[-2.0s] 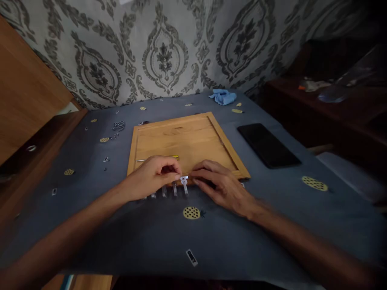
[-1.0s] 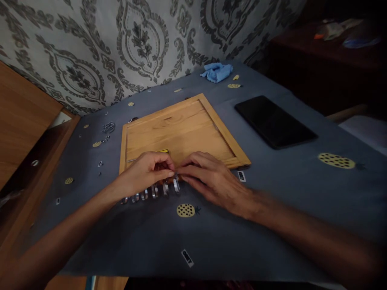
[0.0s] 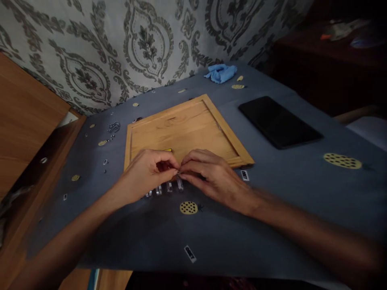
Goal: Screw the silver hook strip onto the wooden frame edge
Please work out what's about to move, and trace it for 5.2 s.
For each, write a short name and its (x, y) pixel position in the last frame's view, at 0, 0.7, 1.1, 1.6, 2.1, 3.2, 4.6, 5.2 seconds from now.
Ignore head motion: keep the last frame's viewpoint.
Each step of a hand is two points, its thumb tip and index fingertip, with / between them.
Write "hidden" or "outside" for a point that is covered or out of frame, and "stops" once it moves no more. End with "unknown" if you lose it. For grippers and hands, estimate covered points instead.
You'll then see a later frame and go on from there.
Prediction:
left hand: (176, 171)/(178, 174) (178, 175)/(180, 177) (179, 173)/(180, 176) (180, 174)/(182, 176) (179, 175)/(184, 176) (174, 172)/(180, 172) (184, 191)/(176, 172) (184, 192)/(178, 175)
right hand: (182, 172)/(180, 175) (192, 168)/(190, 173) (193, 168)/(191, 174) (193, 169)/(191, 174) (193, 169)/(190, 174) (193, 170)/(189, 174) (186, 177)/(176, 178) (186, 176)/(177, 177)

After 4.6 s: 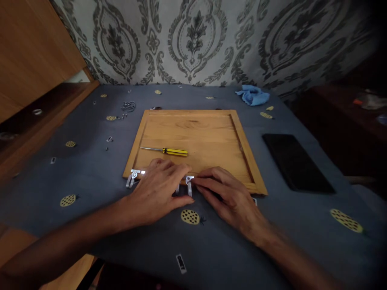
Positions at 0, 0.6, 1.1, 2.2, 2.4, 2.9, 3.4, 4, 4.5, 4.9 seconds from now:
yellow and black screwdriver: (171, 151) (171, 151) (171, 151) (232, 149) (254, 162) (238, 172) (235, 177) (221, 170) (217, 166) (218, 165)
left hand: (192, 199)/(190, 176) (193, 200)/(191, 181) (193, 200)/(191, 185) (192, 199)/(191, 185) (192, 198)/(190, 185) (192, 198)/(191, 185) (193, 198)/(189, 183) (192, 197)/(189, 178) stops
right hand: (201, 186)/(189, 184) (201, 185)/(191, 183) (201, 186)/(190, 185) (236, 146)/(241, 145) (278, 153)/(275, 152) (257, 169)/(255, 163) (249, 179)/(254, 169) (219, 173)/(212, 158) (203, 169)/(211, 170) (215, 166)/(210, 153)

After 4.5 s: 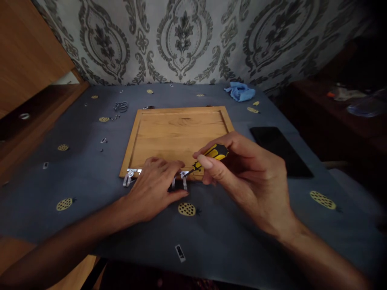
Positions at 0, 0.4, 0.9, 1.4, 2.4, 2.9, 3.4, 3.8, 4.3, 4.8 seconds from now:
yellow and black screwdriver: (207, 158) (206, 157) (202, 155) (202, 155) (219, 160) (205, 157) (201, 160) (238, 146) (220, 157) (215, 159)
right hand: (194, 161)/(201, 162) (204, 157)/(200, 146) (199, 157)/(192, 139) (197, 160)/(191, 144) (205, 158)/(216, 159) (203, 162)/(198, 150) (194, 167)/(195, 158) (223, 146)/(236, 149) (204, 161)/(217, 160) (202, 162)/(213, 163)

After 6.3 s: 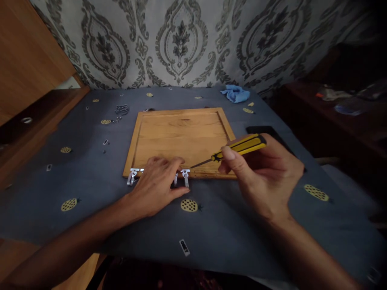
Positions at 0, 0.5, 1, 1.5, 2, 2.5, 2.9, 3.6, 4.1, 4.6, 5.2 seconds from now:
yellow and black screwdriver: (233, 151) (217, 155) (214, 159) (216, 161) (231, 157) (228, 158) (220, 158) (202, 149) (207, 153) (210, 155) (233, 142)
right hand: (218, 150)/(227, 156) (202, 160)/(212, 162) (202, 162)/(209, 166) (207, 162)/(211, 163) (217, 159)/(220, 155) (214, 162)/(218, 159) (207, 162)/(212, 157) (193, 151)/(196, 146) (197, 159)/(201, 153) (197, 159)/(204, 158) (218, 144)/(224, 147)

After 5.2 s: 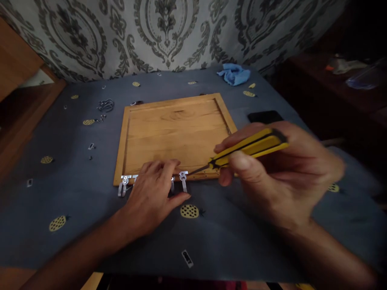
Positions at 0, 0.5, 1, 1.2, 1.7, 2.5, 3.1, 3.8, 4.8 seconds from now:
yellow and black screwdriver: (242, 151) (218, 156) (210, 162) (214, 167) (229, 157) (203, 161) (228, 152) (208, 155) (218, 158)
right hand: (220, 154)/(229, 157) (202, 159)/(211, 163) (196, 172)/(201, 170) (191, 173)/(211, 174) (210, 156)/(221, 165) (192, 177)/(198, 177) (201, 164)/(224, 169) (193, 171)/(199, 166) (196, 165)/(226, 178)

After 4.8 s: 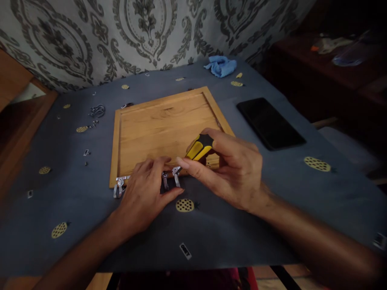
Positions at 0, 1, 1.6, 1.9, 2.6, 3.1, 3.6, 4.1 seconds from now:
yellow and black screwdriver: (197, 150) (189, 160) (207, 140) (197, 146) (188, 153) (185, 161) (218, 135) (194, 146)
right hand: (178, 159)/(205, 168) (173, 168)/(190, 172) (183, 153)/(199, 157) (177, 156)/(193, 162) (173, 165)/(187, 168) (170, 175)/(181, 173) (187, 150)/(203, 160) (177, 157)/(187, 162)

